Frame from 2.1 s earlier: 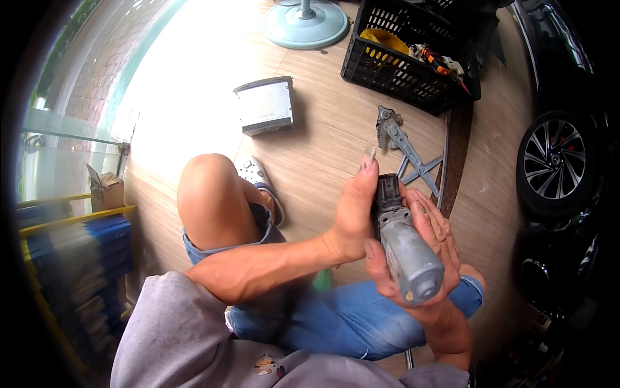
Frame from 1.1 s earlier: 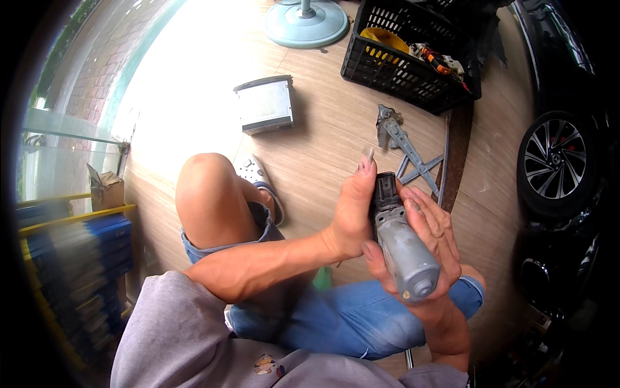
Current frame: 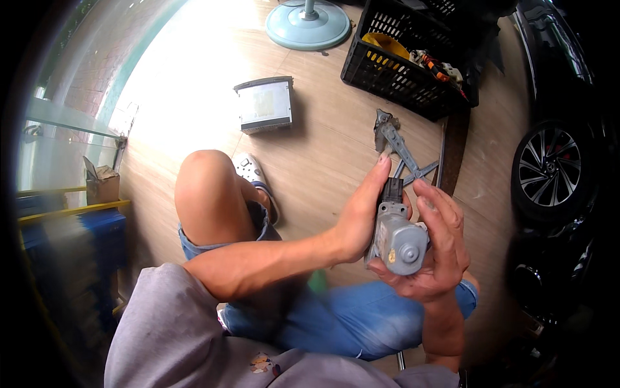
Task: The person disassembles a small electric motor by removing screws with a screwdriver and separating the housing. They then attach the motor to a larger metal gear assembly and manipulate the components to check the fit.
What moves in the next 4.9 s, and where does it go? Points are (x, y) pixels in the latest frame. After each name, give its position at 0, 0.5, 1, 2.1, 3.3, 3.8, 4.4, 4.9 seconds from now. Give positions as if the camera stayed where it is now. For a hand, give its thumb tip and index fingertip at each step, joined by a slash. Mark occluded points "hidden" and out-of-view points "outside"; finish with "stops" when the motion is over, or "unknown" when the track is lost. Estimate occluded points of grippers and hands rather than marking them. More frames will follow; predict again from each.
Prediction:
small electric motor with gray housing and black gearbox: (397, 235) (407, 240) (402, 249) (435, 223) (443, 221) (419, 236) (423, 250) (416, 252)
left hand: (385, 160)/(405, 202) (397, 170)/(425, 212) (400, 185)/(412, 217) (421, 188)/(406, 216) (428, 177)/(426, 203) (413, 184)/(424, 202) (410, 172)/(404, 231) (412, 184)/(424, 230)
right hand: (365, 262)/(424, 194) (502, 253)/(454, 167) (439, 219)/(422, 179) (495, 175)/(475, 158) (500, 195)/(492, 168) (474, 213)/(445, 174) (477, 233)/(423, 214) (512, 261)/(421, 203)

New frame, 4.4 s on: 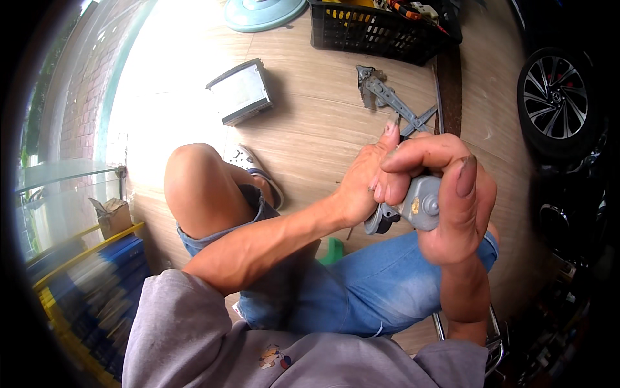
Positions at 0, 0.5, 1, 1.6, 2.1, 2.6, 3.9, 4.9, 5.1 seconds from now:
small electric motor with gray housing and black gearbox: (409, 205) (400, 208) (401, 236) (388, 231) (391, 218) (406, 202) (405, 205) (399, 208) (388, 172)
left hand: (381, 116)/(391, 187) (386, 130)/(417, 180) (400, 136)/(419, 206) (367, 125)/(412, 204) (349, 120)/(404, 184) (355, 131)/(404, 170) (361, 128)/(406, 174) (360, 126)/(400, 169) (359, 111)/(391, 148)
right hand: (463, 171)/(389, 160) (523, 207)/(386, 147) (564, 180)/(470, 102) (530, 202)/(439, 126) (530, 260)/(464, 142) (522, 238)/(456, 164) (492, 186)/(451, 148) (463, 167)/(434, 142) (441, 112)/(405, 93)

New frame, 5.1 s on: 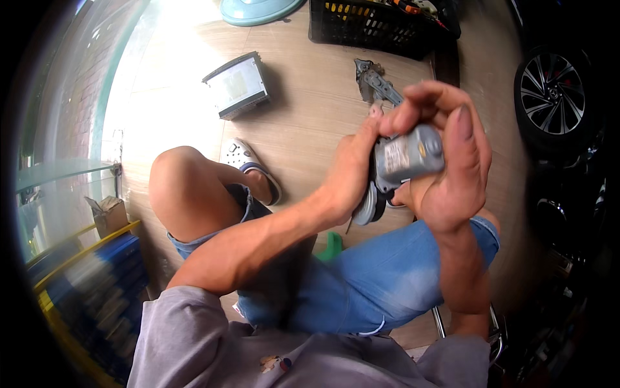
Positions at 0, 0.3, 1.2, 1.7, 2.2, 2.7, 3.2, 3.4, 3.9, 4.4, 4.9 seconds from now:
small electric motor with gray housing and black gearbox: (395, 165) (269, 108) (242, 114) (255, 122) (262, 116) (317, 119) (335, 112) (352, 106) (369, 104) stops
small metal screw: hidden (349, 174) (349, 174) hidden hidden hidden (244, 163) (261, 145) (301, 128) (324, 133) (317, 132)
left hand: (365, 102)/(396, 140) (256, 80)/(290, 105) (234, 88)/(281, 106) (249, 99)/(288, 118) (247, 87)/(288, 114) (274, 69)/(321, 103) (280, 65)/(345, 76) (300, 64)/(359, 82) (323, 62)/(358, 100) (338, 64)/(357, 103) (338, 65)/(355, 105)
right hand: (453, 105)/(415, 85) (392, 94)/(392, 93) (360, 175)/(363, 171) (349, 181)/(351, 179) (350, 173)/(352, 169) (397, 71)/(395, 68) (356, 148)/(363, 129) (366, 141)/(371, 124) (388, 140)/(390, 123) (385, 137)/(389, 129) (380, 130)/(385, 126)

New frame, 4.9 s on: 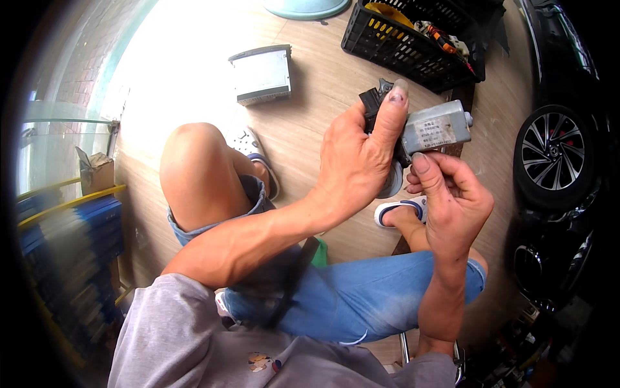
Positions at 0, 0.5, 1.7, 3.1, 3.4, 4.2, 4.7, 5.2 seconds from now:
small electric motor with gray housing and black gearbox: (414, 135) (414, 136) (418, 141) (367, 140) (374, 147) (410, 224) (404, 237) (413, 232)
small metal screw: (413, 157) (415, 158) (415, 166) (366, 167) (371, 176) hidden hidden hidden
small metal screw: hidden hidden hidden hidden hidden (443, 196) (416, 210) (421, 205)
left hand: (401, 93)/(395, 130) (405, 95)/(395, 127) (409, 96)/(398, 136) (336, 87)/(352, 111) (328, 87)/(353, 142) (402, 139)/(393, 198) (415, 165)/(394, 213) (418, 162)/(392, 214)
right hand: (417, 159)/(419, 156) (419, 164)/(418, 155) (418, 170)/(423, 162) (337, 192)/(337, 188) (344, 187)/(343, 184) (442, 204)/(450, 185) (421, 220)/(422, 202) (422, 214)/(423, 197)

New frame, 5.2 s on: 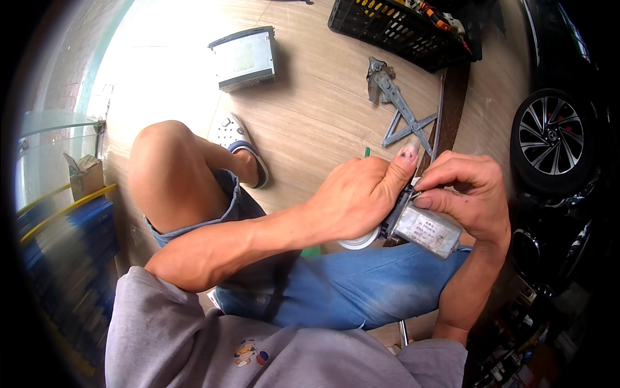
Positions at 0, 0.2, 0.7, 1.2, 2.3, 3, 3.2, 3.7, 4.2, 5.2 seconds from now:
small electric motor with gray housing and black gearbox: (407, 223) (406, 224) (403, 219) (404, 210) (399, 200) (397, 192) (397, 192) (393, 192) (392, 186) (394, 184)
small metal screw: (416, 193) (416, 194) (412, 192) (411, 185) (404, 174) (402, 164) (402, 164) (398, 166) (397, 161) (399, 158)
left hand: (411, 145)/(384, 202) (413, 148)/(386, 198) (415, 150)/(384, 197) (411, 148)/(382, 191) (402, 137)/(374, 178) (401, 127)/(375, 167) (398, 126)/(373, 169) (396, 130)/(372, 170) (389, 118)/(372, 167) (393, 115)/(377, 163)
right hand: (417, 203)/(418, 184) (418, 205)/(419, 185) (414, 204)/(415, 188) (420, 192)/(418, 181) (410, 182)/(409, 176) (409, 169)/(411, 169) (408, 169)/(409, 169) (402, 172)/(402, 172) (400, 164)/(401, 162) (407, 160)/(404, 161)

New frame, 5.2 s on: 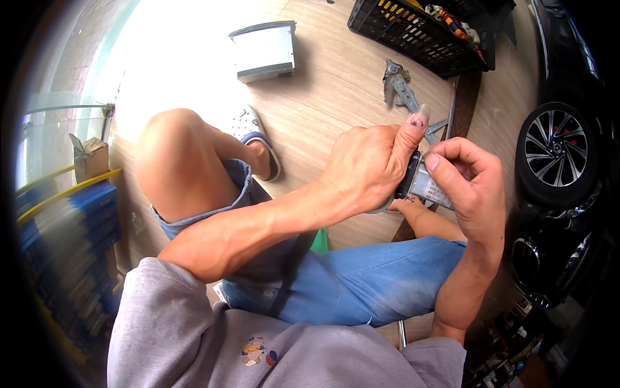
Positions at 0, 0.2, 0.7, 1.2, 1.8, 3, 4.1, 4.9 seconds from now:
small electric motor with gray housing and black gearbox: (417, 180) (414, 179) (415, 178) (415, 178) (416, 174) (425, 115) (404, 115) (395, 118)
small metal screw: (411, 199) (409, 197) (410, 197) (412, 196) (413, 193) (428, 140) hidden hidden
small metal screw: (424, 156) (423, 154) (423, 151) (423, 153) (424, 147) (411, 92) hidden hidden
left hand: (422, 114)/(399, 160) (419, 113)/(396, 160) (419, 113)/(396, 159) (421, 113)/(398, 156) (421, 111)/(398, 155) (373, 48)/(392, 111) (359, 60)/(379, 105) (359, 61)/(377, 102)
right hand: (432, 158)/(428, 160) (429, 157)/(426, 158) (429, 155)/(427, 156) (429, 158)/(427, 158) (430, 150)/(428, 149) (430, 149)/(432, 138) (413, 149)/(422, 141) (404, 155)/(406, 147)

